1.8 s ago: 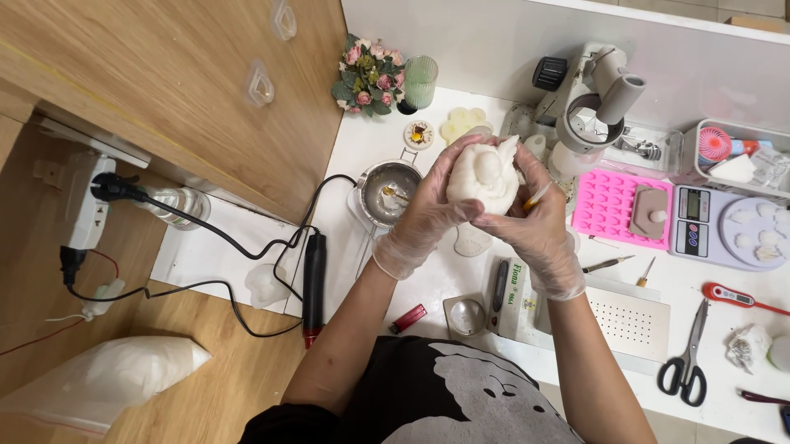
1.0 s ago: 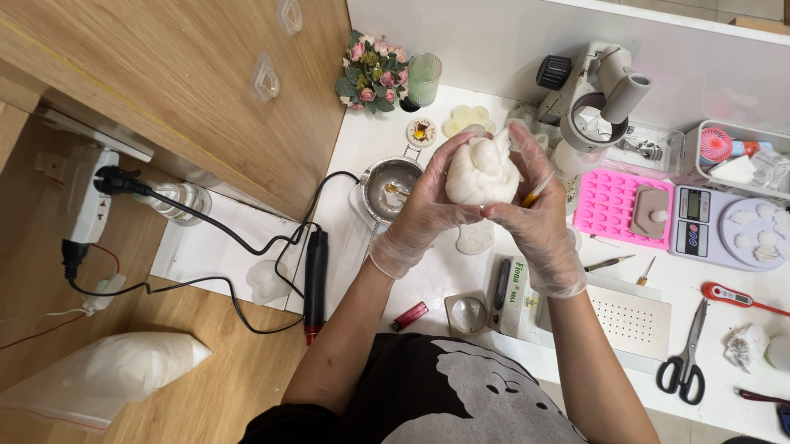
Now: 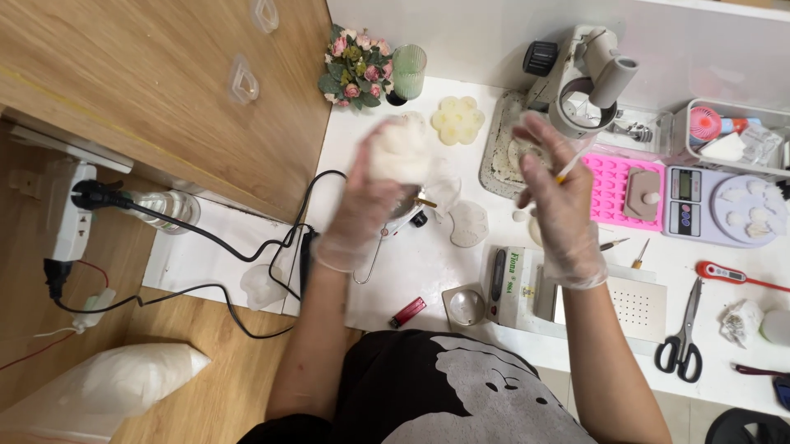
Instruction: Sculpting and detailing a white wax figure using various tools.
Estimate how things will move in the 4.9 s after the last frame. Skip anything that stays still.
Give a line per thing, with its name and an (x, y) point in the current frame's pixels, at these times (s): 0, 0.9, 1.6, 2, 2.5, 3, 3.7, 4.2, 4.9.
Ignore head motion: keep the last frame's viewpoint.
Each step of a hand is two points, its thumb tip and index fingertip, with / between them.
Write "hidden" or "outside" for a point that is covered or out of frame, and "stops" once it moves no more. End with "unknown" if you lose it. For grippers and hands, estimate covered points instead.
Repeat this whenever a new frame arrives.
large white wax figure: (401, 150) (328, 206) (349, 209) (384, 192) (403, 185) (394, 195) stops
yellow-handled craft knife: (567, 170) (435, 263) (453, 259) (466, 190) (476, 196) (461, 201) (449, 198) (570, 216) (721, 166)
steel melting pot with wire handle: (402, 201) (402, 201) (402, 201) (402, 201) (402, 201) (386, 193) (384, 204) (398, 201) (398, 201)
thin gold spoon: (422, 202) (422, 202) (412, 201) (429, 186) (442, 185) (436, 199) (425, 203) (425, 190) (425, 190)
grey microscope head: (607, 72) (607, 72) (607, 72) (607, 72) (607, 72) (607, 72) (607, 72) (607, 72) (638, 64)
left hand: (393, 185)/(392, 120) (328, 227)/(313, 186) (356, 227)/(337, 186) (389, 213)/(382, 155) (394, 183)/(395, 157) (381, 246)/(372, 247) (330, 238)/(335, 236) (360, 225)/(357, 214) (658, 99)/(611, 50)
right hand: (512, 165)/(520, 121) (428, 218)/(420, 236) (448, 211)/(443, 216) (445, 190)/(444, 193) (461, 197)/(466, 192) (451, 201)/(455, 188) (437, 193)/(444, 193) (542, 219)/(549, 214) (678, 175)/(667, 165)

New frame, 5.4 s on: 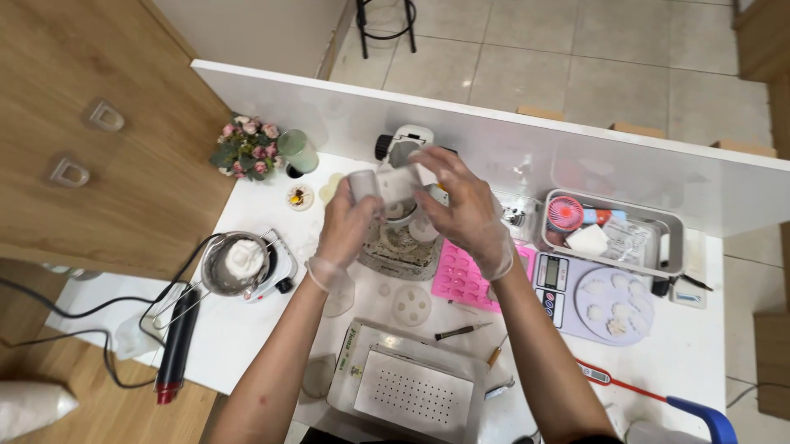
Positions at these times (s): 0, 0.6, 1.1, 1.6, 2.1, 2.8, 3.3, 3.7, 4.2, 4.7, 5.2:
yellow-handled craft knife: (442, 196) (482, 285) (507, 340) (513, 369) (515, 415) (491, 395) hidden hidden hidden hidden hidden
grey microscope head: (385, 186) (365, 239) (332, 251) (351, 233) stops
small white wax egg: (384, 290) (384, 290) (384, 290) (384, 290) (384, 290) (306, 314) (239, 392) (213, 437) (225, 411) (172, 438) (160, 387)
left hand: (369, 196)/(367, 177) (367, 249)/(371, 236) (332, 257)/(335, 254) (359, 244)/(359, 248) (382, 287)/(383, 269) (310, 316)/(313, 311) (243, 397)/(241, 385) (215, 441)/(213, 429) (226, 418)/(225, 405) (172, 442)/(172, 428) (161, 395)/(164, 381)
right hand: (418, 191)/(424, 149) (380, 267)/(380, 234) (487, 330)/(490, 321) (496, 366)/(508, 358) (517, 395)/(528, 385) (507, 348)/(515, 332) (387, 296)/(390, 290) (382, 289)/(386, 281) (323, 297)/(325, 296) (309, 286)/(316, 279) (304, 289)/(313, 288)

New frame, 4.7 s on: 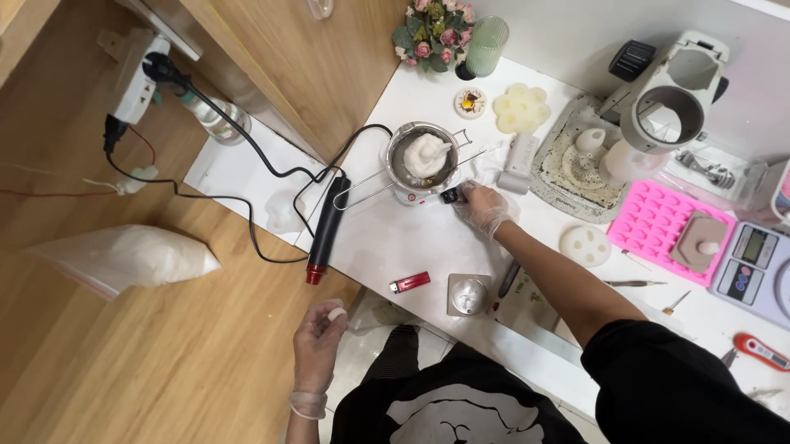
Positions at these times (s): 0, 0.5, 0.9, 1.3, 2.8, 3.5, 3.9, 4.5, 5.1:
small white wax egg: (336, 313) (332, 261) (359, 240) (349, 229) (317, 245) (334, 239) (324, 245) stops
left hand: (342, 316)/(339, 304) (338, 269)/(337, 256) (362, 248)/(363, 236) (354, 237)/(355, 226) (322, 249)/(323, 239) (340, 243)/(340, 232) (328, 249)/(328, 239) stops
right hand: (457, 201)/(462, 196) (458, 202)/(464, 204) (474, 166)/(474, 165) (478, 156)/(477, 154) (459, 207)/(464, 206) (463, 172)/(465, 170) (455, 229)/(464, 221) (456, 214)/(460, 209) (438, 214)/(443, 210)

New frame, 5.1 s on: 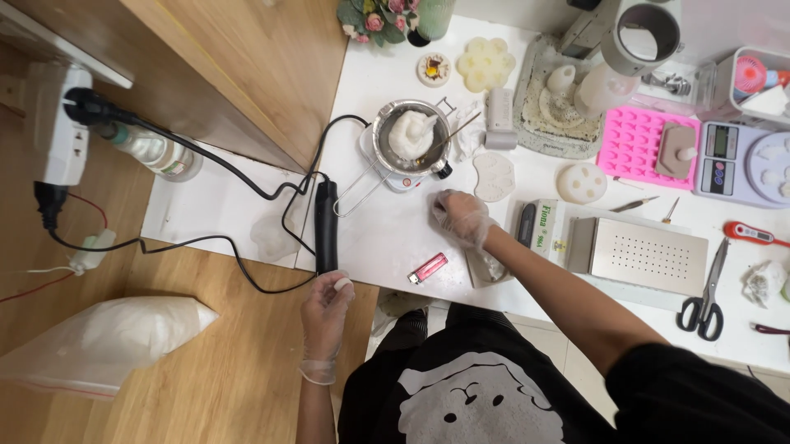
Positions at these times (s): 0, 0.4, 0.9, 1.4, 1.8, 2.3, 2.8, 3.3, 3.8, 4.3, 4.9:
small white wax egg: (342, 284) (344, 278) (336, 291) (329, 310) (343, 294) (352, 293) (349, 281) (344, 288) (340, 299) (357, 277) hidden
left hand: (349, 286)/(345, 277) (351, 282)/(347, 272) (342, 294)/(339, 285) (335, 314)/(332, 302) (351, 299)/(347, 288) (361, 298)/(358, 288) (356, 284)/(352, 274) (349, 291)/(346, 282) (349, 304)/(345, 291) (363, 286)/(360, 278) (425, 231)/(425, 217)
right hand: (440, 208)/(443, 202) (434, 164)/(418, 152) (423, 224)/(433, 204) (431, 220)/(438, 216) (446, 198)/(450, 203) (436, 211)/(435, 212) (424, 165)/(413, 150) (449, 200)/(447, 193) (441, 216)/(443, 216) (430, 148)/(418, 135) (588, 277)/(582, 279)

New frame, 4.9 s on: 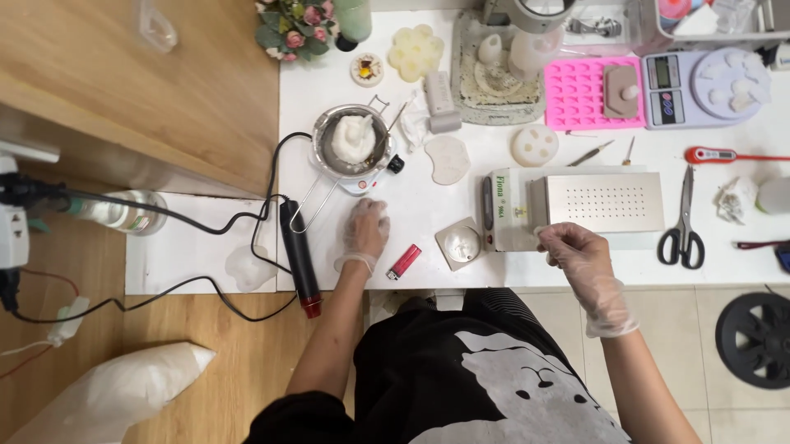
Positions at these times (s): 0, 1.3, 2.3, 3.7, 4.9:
small white wax egg: hidden hidden hidden (366, 222) (481, 178)
left hand: (386, 222)/(384, 207) (436, 212)/(431, 196) (422, 190)/(422, 191) (361, 165)/(353, 174) (459, 170)/(476, 170)
right hand: (543, 235)/(539, 238) (539, 250)/(536, 247) (543, 250)/(540, 247) (554, 240)/(549, 239) (667, 144)/(666, 128)

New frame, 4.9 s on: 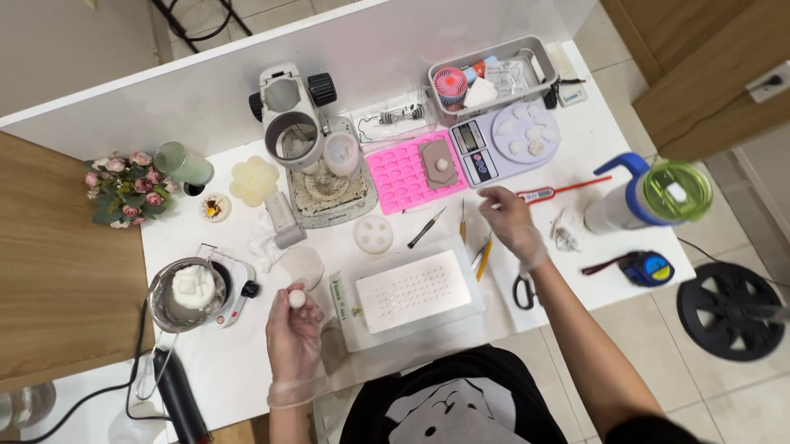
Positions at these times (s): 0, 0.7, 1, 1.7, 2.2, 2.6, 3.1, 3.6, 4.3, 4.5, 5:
small white wax egg: (296, 298) (363, 294) (427, 241) (514, 212) (460, 232) (434, 236) (444, 226) (434, 217) (433, 218) (431, 217) (436, 223)
left hand: (279, 294)/(300, 286) (343, 293)/(359, 283) (414, 249)/(415, 232) (487, 217)/(496, 198) (445, 227)/(460, 203) (441, 243)/(442, 214) (433, 227)/(442, 205) (419, 214)/(431, 202) (409, 202)/(445, 209) (405, 198)/(444, 201) (409, 211)/(447, 212)
right hand: (483, 208)/(481, 192) (470, 174)/(471, 160) (515, 182)/(511, 174) (520, 191)/(515, 174) (468, 236)/(451, 203) (456, 244)/(452, 200) (467, 229)/(451, 192) (458, 229)/(451, 187) (417, 238)/(430, 191) (416, 239)/(428, 195) (420, 250)/(424, 205)

